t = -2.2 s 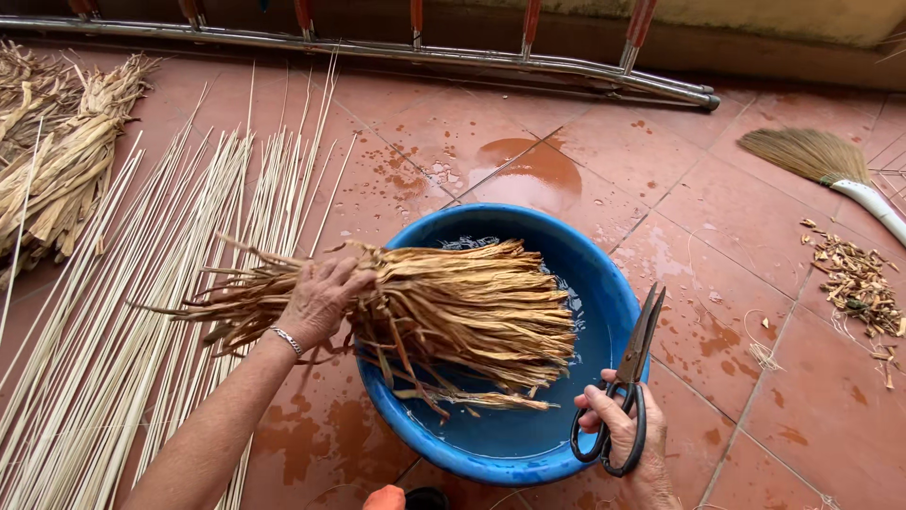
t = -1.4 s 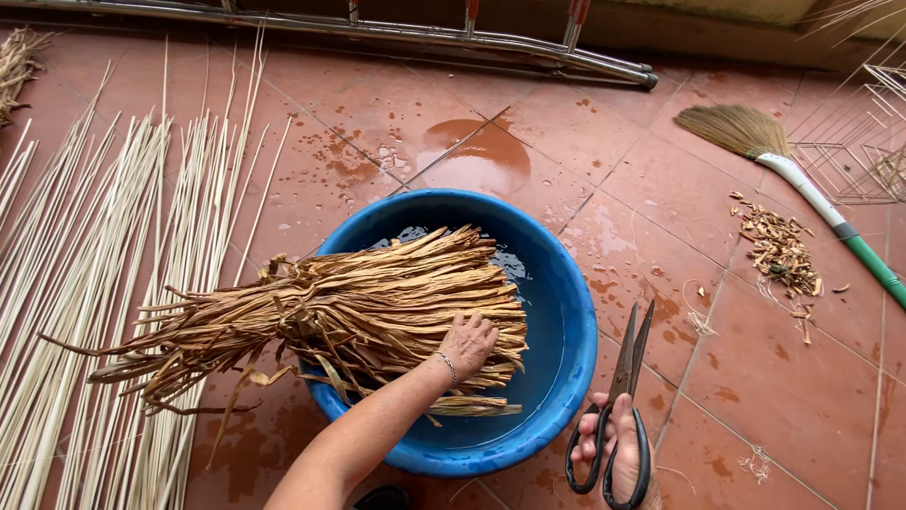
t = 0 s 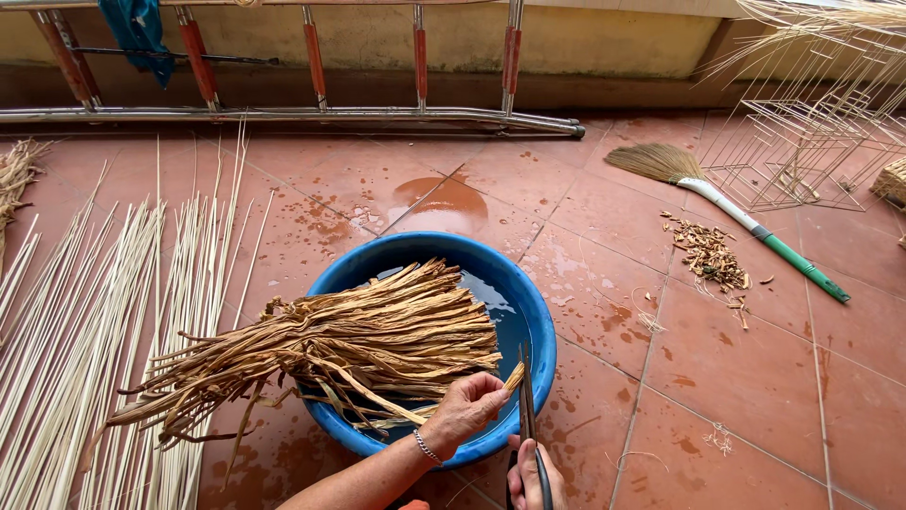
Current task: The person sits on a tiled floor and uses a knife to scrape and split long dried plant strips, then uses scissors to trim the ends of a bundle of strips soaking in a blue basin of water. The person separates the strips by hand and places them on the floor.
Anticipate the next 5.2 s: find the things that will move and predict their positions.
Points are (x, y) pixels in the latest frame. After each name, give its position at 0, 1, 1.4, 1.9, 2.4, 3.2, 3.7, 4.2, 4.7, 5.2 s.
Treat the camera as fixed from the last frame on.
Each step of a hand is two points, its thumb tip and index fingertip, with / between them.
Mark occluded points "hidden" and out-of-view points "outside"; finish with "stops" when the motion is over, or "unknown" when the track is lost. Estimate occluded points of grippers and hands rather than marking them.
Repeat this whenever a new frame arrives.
black-handled scissors: (528, 429) (576, 445) (532, 445) (520, 441) (567, 452) (508, 445) (506, 443) (508, 442) (506, 444) (525, 442)
left hand: (506, 391)/(508, 396) (479, 420)/(478, 406) (504, 397)/(501, 394) (508, 398)/(502, 402) (482, 389)/(477, 387) (491, 387)/(486, 394) (497, 390)/(493, 397) (495, 391)/(490, 396) (495, 391)/(490, 393) (492, 377)/(490, 385)
right hand: (531, 441)/(512, 443) (588, 436)/(549, 447) (536, 446)/(518, 458) (522, 447)/(505, 460) (572, 439)/(540, 449) (512, 450)/(496, 465) (510, 451)/(494, 462) (511, 444)/(493, 465) (509, 445)/(492, 467) (528, 441)/(510, 464)

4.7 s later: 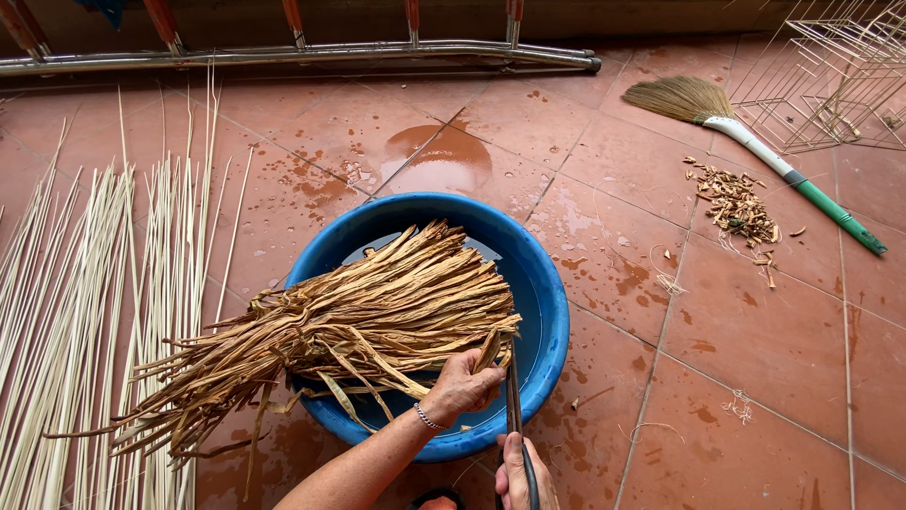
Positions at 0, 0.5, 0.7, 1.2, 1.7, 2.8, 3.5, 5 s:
black-handled scissors: (514, 422) (534, 420) (570, 424) (628, 395) (574, 462) hidden (546, 427) (546, 427)
large bundle of dried brown plant strips: (341, 327) (340, 326) (342, 327) (337, 325) (341, 322) (337, 314) (335, 312) (347, 307)
left hand: (502, 371)/(497, 373) (498, 354)/(496, 362) (476, 325)/(475, 328) (488, 360)/(489, 355) (494, 373)/(488, 376) (321, 324)/(309, 282) (344, 341)/(351, 283) (470, 388)/(469, 365)
right hand: (518, 428)/(499, 445) (539, 424)/(518, 443) (578, 421)/(540, 428) (610, 406)/(629, 404) (554, 462)/(573, 455) (374, 388)/(361, 344) (405, 416)/(389, 375) (491, 363)/(491, 360)

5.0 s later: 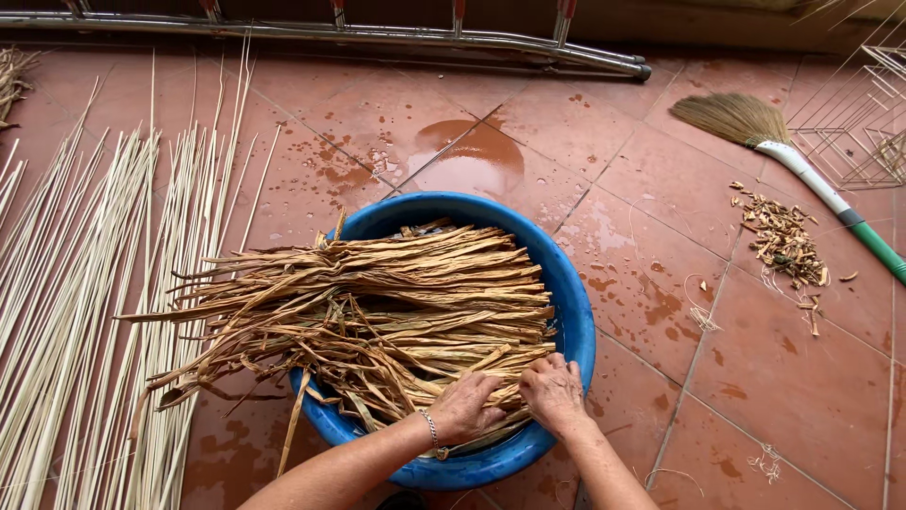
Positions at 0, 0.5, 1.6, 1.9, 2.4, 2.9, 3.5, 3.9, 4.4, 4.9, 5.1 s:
small bunch of dried brown plant strips: hidden (480, 364) (517, 398) (476, 416) (465, 425) (471, 417) (474, 412) (526, 394) (488, 430) (484, 419) (483, 414)
left hand: (502, 412)/(501, 386) (497, 354)/(503, 368) (394, 388)/(388, 391) (449, 375)/(454, 371) (433, 377)/(434, 375) (434, 396)/(445, 393) (493, 390)/(482, 406) (439, 394)/(428, 408) (432, 367)/(428, 375) (485, 382)/(479, 380) (500, 376)/(493, 379)
right hand: (524, 386)/(523, 382) (517, 335)/(504, 333) (647, 356)/(626, 354) (528, 360)/(524, 361) (499, 373)/(496, 374) (515, 361)/(509, 355) (522, 363)/(506, 359) (665, 360)/(652, 358) (543, 357)/(534, 355) (519, 361)/(515, 355) (515, 356)/(504, 351)

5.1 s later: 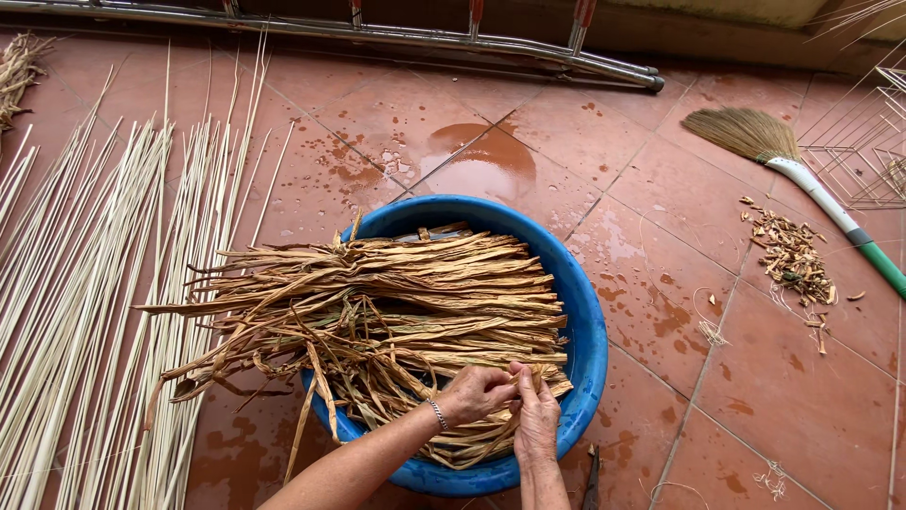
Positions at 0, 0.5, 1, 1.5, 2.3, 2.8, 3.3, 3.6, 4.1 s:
small bunch of dried brown plant strips: (495, 428) (523, 410) (526, 446) (486, 459) (489, 460) (527, 435) (524, 448) (490, 453) (499, 451)
left hand: (514, 389)/(506, 392) (482, 398)/(464, 409) (398, 395)/(399, 383) (461, 405)/(462, 390) (499, 388)/(499, 395) (496, 410)/(486, 419) (399, 382)/(397, 380) (481, 389)/(476, 388) (489, 382)/(488, 383)
right hand: (528, 370)/(517, 364) (636, 375)/(620, 375) (623, 380)/(608, 381) (509, 393)/(505, 388) (517, 375)/(511, 370) (604, 361)/(591, 363) (646, 378)/(626, 380) (539, 388)/(532, 383) (542, 371)/(543, 369)

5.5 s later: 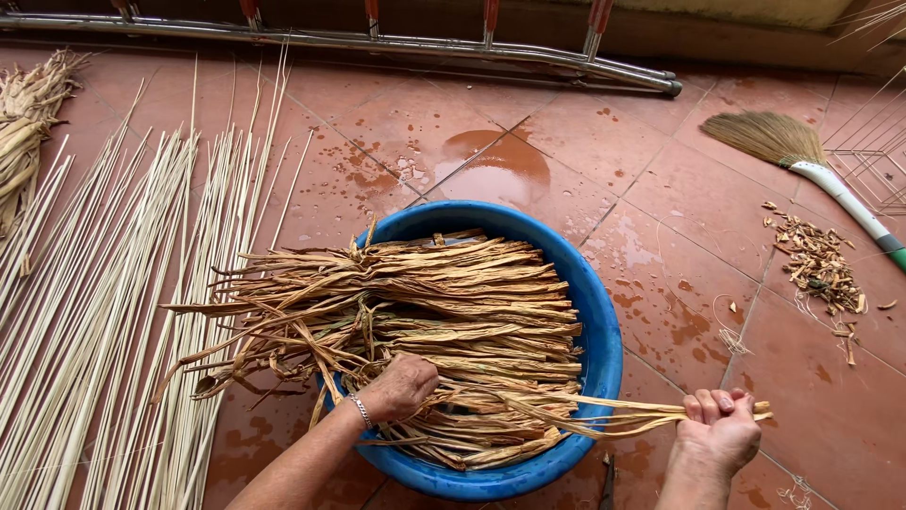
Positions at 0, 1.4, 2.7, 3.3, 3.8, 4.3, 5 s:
small bunch of dried brown plant strips: (602, 417) (500, 426) (579, 359) (654, 341) (690, 362) (754, 394) (688, 342)
left hand: (439, 380)/(426, 391) (432, 408)/(435, 399) (504, 387)/(489, 387) (421, 368)/(424, 370) (433, 373)/(414, 360) (402, 398)/(409, 344) (696, 374)/(673, 353)
right hand: (748, 396)/(733, 396) (513, 378)/(507, 382) (753, 286)/(732, 288) (871, 299)/(848, 299) outside outside (814, 279)/(777, 263)

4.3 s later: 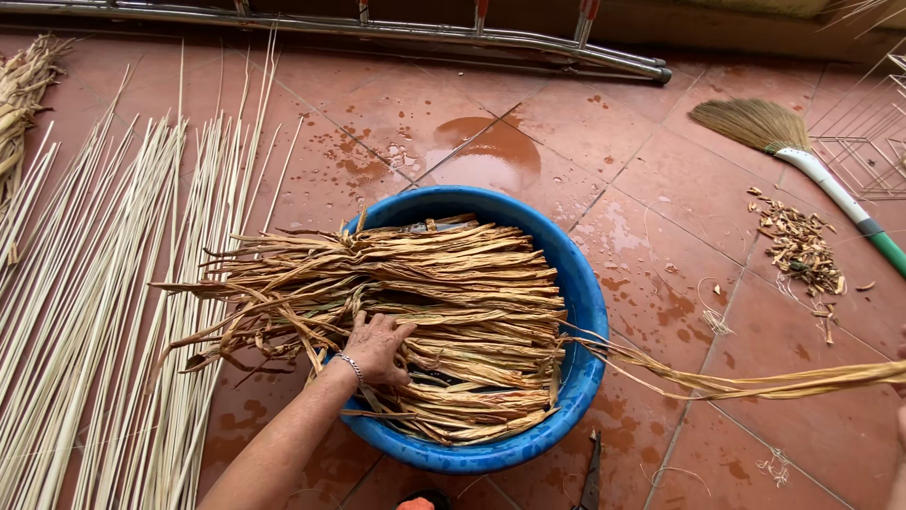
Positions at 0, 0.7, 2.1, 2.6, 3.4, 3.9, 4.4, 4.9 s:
black-handled scissors: (590, 482) (590, 482) outside (594, 461) (635, 445) (564, 489) stops
small bunch of dried brown plant strips: (750, 384) (684, 322) (532, 293) (526, 294) (514, 293) (547, 297) (635, 409) (876, 378)
left hand: (404, 381)/(412, 329) (692, 356)/(670, 337) (543, 278)/(552, 295) (531, 279)/(541, 295) (513, 274)/(522, 293) (573, 311)/(577, 319) (661, 440)/(667, 425) (598, 426)/(612, 379)
right hand: outside (805, 257)/(771, 243) outside/(571, 495) (631, 483)/(572, 445) (653, 445)/(612, 437) outside/(579, 488) (648, 467)/(705, 430) outside

